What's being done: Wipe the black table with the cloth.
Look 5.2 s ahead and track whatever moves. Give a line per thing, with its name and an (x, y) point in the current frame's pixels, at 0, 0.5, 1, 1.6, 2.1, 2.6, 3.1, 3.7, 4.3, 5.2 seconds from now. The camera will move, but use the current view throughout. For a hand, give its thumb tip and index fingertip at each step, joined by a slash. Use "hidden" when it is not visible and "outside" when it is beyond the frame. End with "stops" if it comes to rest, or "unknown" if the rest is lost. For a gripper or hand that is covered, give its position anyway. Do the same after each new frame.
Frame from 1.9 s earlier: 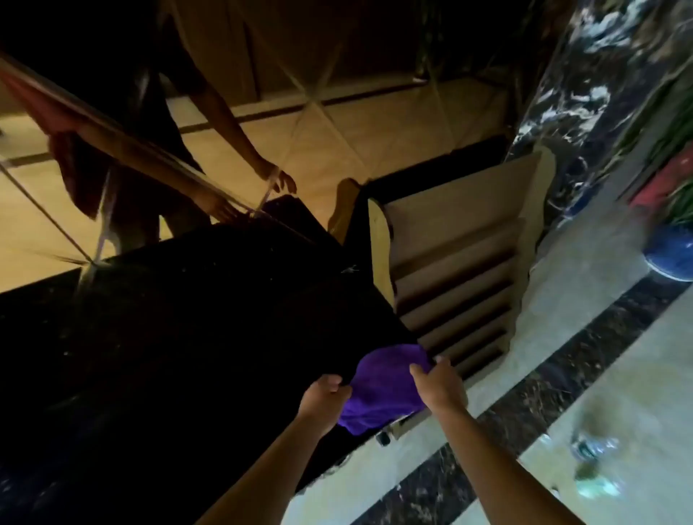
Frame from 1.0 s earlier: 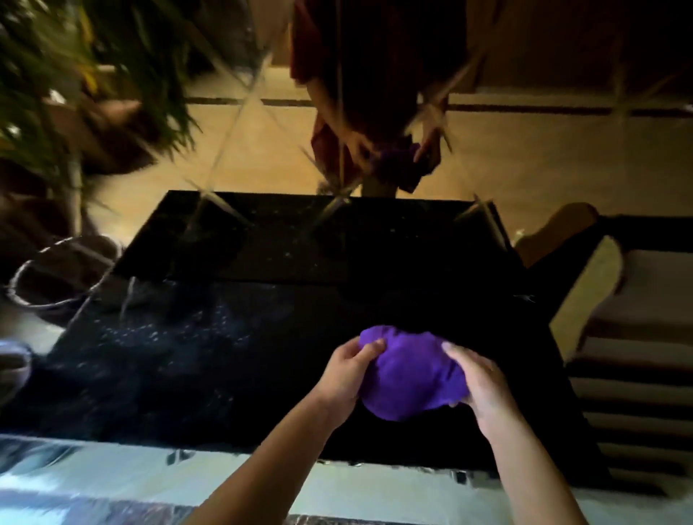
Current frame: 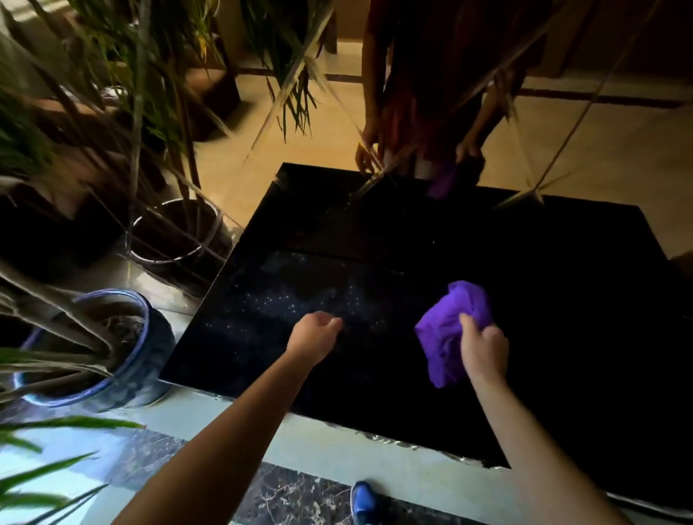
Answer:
purple cloth: (452, 330) (446, 304) (274, 260) (305, 293) (456, 316) (379, 327) (216, 320) (341, 357) (474, 389) (231, 339)
left hand: (339, 319)/(339, 332) (197, 347)/(191, 340) (192, 340)/(189, 327) (186, 336)/(188, 326) (195, 337)/(190, 330) (179, 338)/(193, 328) (171, 327)/(168, 321) (206, 359)/(200, 350) (213, 357)/(201, 352) (198, 339)/(187, 323)
right hand: (466, 314)/(475, 336) (425, 298)/(444, 298) (250, 274)/(263, 260) (287, 314)/(297, 294) (433, 329)/(452, 316) (355, 341)/(370, 327) (184, 353)/(193, 331) (329, 384)/(335, 360) (448, 400)/(467, 383) (200, 374)/(205, 347)

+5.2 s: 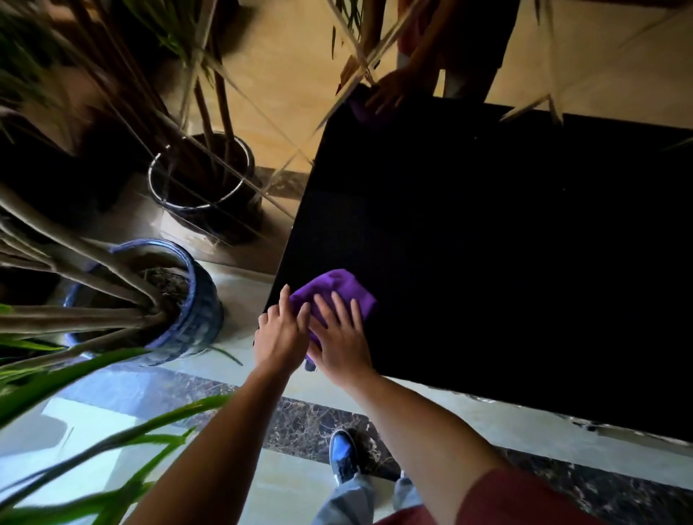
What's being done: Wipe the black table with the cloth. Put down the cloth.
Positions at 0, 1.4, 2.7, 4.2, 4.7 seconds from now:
purple cloth: (331, 302) outside (675, 381) (595, 403) outside
left hand: (305, 305)/(283, 286) (507, 307)/(488, 282) (495, 315)/(487, 281) (579, 350)/(576, 370) outside
right hand: (305, 341)/(304, 311) outside (665, 403)/(666, 377) (611, 398)/(587, 368) unknown

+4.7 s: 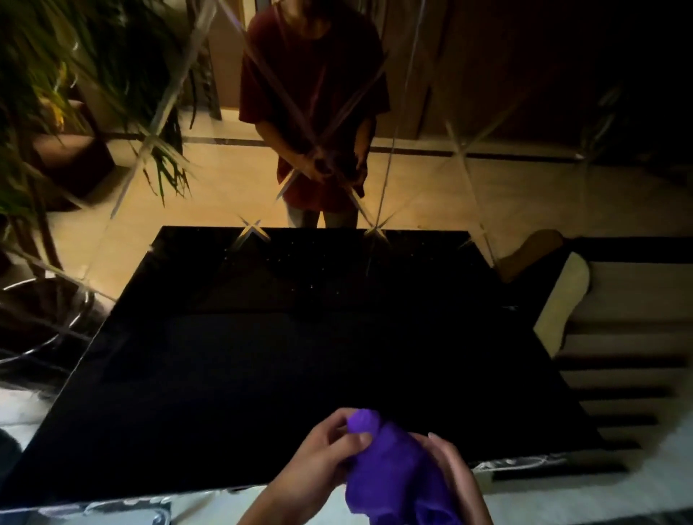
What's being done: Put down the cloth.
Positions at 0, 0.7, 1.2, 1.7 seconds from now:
purple cloth: (396, 474) (513, 411) (576, 413) (553, 417)
left hand: (374, 445)/(374, 425) (501, 377)/(481, 372) (556, 408)/(550, 392) (538, 406)/(518, 385)

